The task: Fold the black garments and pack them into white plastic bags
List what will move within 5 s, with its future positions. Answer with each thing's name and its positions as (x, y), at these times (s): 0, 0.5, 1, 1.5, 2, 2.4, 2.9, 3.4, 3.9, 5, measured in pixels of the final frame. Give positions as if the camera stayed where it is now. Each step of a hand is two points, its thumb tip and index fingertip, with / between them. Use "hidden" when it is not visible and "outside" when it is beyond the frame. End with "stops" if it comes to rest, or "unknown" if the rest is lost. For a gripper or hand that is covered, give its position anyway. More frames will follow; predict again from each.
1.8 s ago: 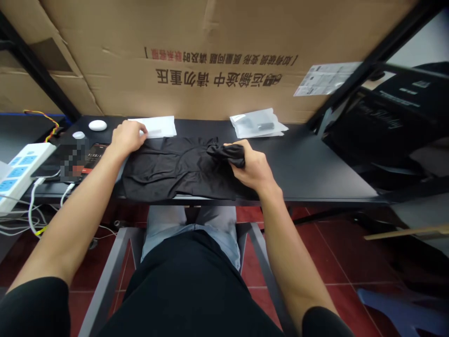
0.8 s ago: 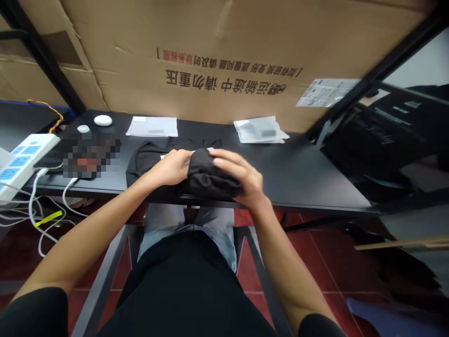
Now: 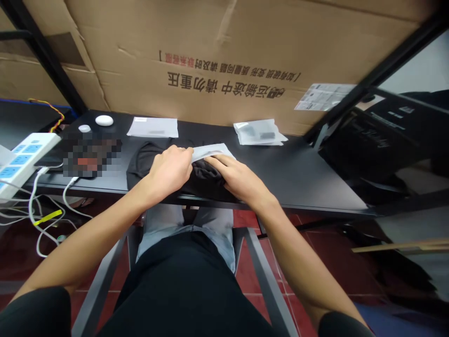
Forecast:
black garment: (179, 183) (179, 183) (179, 183) (179, 183) (179, 183) (179, 183) (179, 183) (179, 183) (179, 183) (194, 161)
white plastic bag: (207, 153) (211, 153) (205, 161) (210, 161) (198, 157) (205, 159) (246, 113) (254, 122) (259, 128) (266, 128)
left hand: (188, 162)/(192, 156) (201, 158)/(200, 164) (187, 160)/(178, 175) (190, 167)/(177, 175) (179, 162)/(169, 167) (191, 156)/(176, 164) (189, 172)/(191, 164) (189, 176)/(192, 163) (190, 172)/(191, 157) (176, 133)/(180, 132)

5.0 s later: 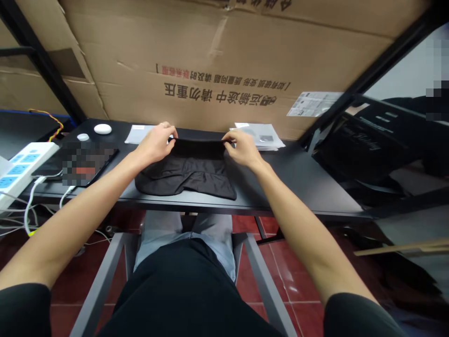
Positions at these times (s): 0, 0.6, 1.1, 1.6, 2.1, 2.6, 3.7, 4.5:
black garment: (188, 169) (189, 176) (202, 186) (199, 183) (191, 179) (219, 181) (210, 174) (206, 175)
left hand: (173, 140)/(177, 139) (165, 205)/(174, 168) (150, 183)/(151, 182) (146, 175)/(130, 183) (141, 170)/(134, 173) (205, 174)/(201, 166) (205, 173)/(212, 170) (208, 169)/(200, 170)
right hand: (226, 144)/(220, 142) (224, 209)/(215, 176) (245, 183)/(249, 197) (238, 170)/(250, 182) (164, 210)/(169, 179) (224, 167)/(213, 158) (225, 179)/(220, 163) (204, 187)/(199, 171)

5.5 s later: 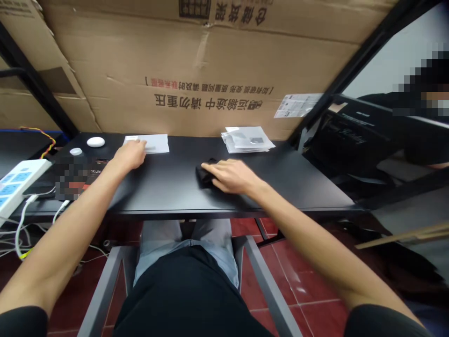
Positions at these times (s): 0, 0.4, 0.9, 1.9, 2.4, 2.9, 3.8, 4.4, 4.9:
black garment: (206, 189) (210, 192) (206, 197) (190, 172) (190, 169) (192, 173) (184, 171) (179, 163) (204, 163)
white plastic bag: (147, 144) (171, 158) (198, 172) (185, 161) (191, 159) (190, 167) (185, 163) (173, 159) (172, 160)
left hand: (143, 153)/(145, 145) (168, 168)/(168, 169) (190, 180)/(192, 180) (181, 174)/(184, 176) (177, 171)/(178, 171) (178, 166)/(169, 173) (172, 173)/(164, 178) (174, 167)/(163, 161) (166, 168)/(165, 163)

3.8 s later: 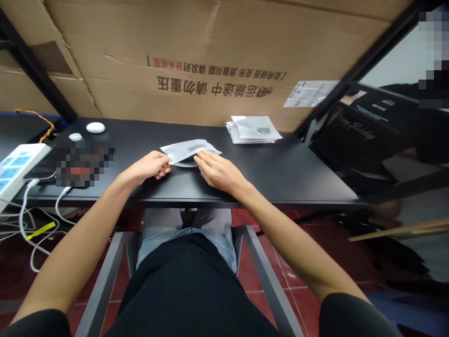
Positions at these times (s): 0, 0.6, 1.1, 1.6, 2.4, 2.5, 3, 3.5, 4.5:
black garment: (188, 160) (182, 153) (209, 153) (205, 167) (211, 163) (208, 165) (208, 167) (202, 160) (195, 156)
white plastic bag: (189, 152) (177, 147) (176, 148) (177, 146) (175, 149) (175, 149) (178, 148) (178, 148) (197, 151)
left hand: (175, 162)/(167, 167) (178, 156)/(167, 149) (169, 157)/(168, 152) (179, 162)/(177, 149) (189, 183)/(199, 184) (192, 181)/(200, 181) (187, 169)/(188, 157) (180, 163)/(177, 163) (183, 155)/(186, 154)
right hand: (202, 167)/(191, 159) (188, 156)/(179, 150) (213, 150)/(216, 147) (204, 154)/(207, 160) (217, 138)/(217, 140) (212, 147)/(210, 144) (218, 174)/(201, 160) (204, 167)/(189, 156) (201, 154)/(197, 152)

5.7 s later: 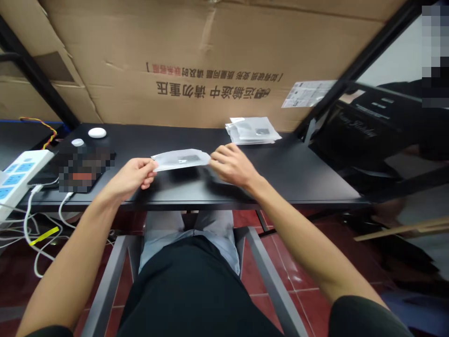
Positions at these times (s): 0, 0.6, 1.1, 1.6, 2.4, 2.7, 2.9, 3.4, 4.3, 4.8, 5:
white plastic bag: (181, 160) (213, 143) (235, 133) (254, 125) stops
left hand: (168, 167)/(153, 174) (182, 165)/(175, 175) (179, 173)/(174, 180) (171, 172)/(168, 159) (170, 173)/(165, 157) unknown
right hand: (210, 163)/(208, 169) (235, 151)/(212, 131) unknown

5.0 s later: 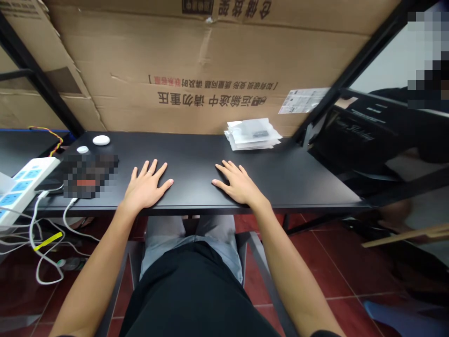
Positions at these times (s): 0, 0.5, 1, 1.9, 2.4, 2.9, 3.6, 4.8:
white plastic bag: (252, 131) (252, 131) (252, 131) (241, 131) (191, 168) (188, 168) (198, 170) (189, 165)
right hand: (212, 180)/(216, 164) (213, 180)/(216, 164) (212, 180)/(215, 165) (248, 139)/(243, 133) (213, 181)/(202, 177) (217, 181)/(214, 184) (229, 176)/(226, 181) (211, 185)/(194, 185)

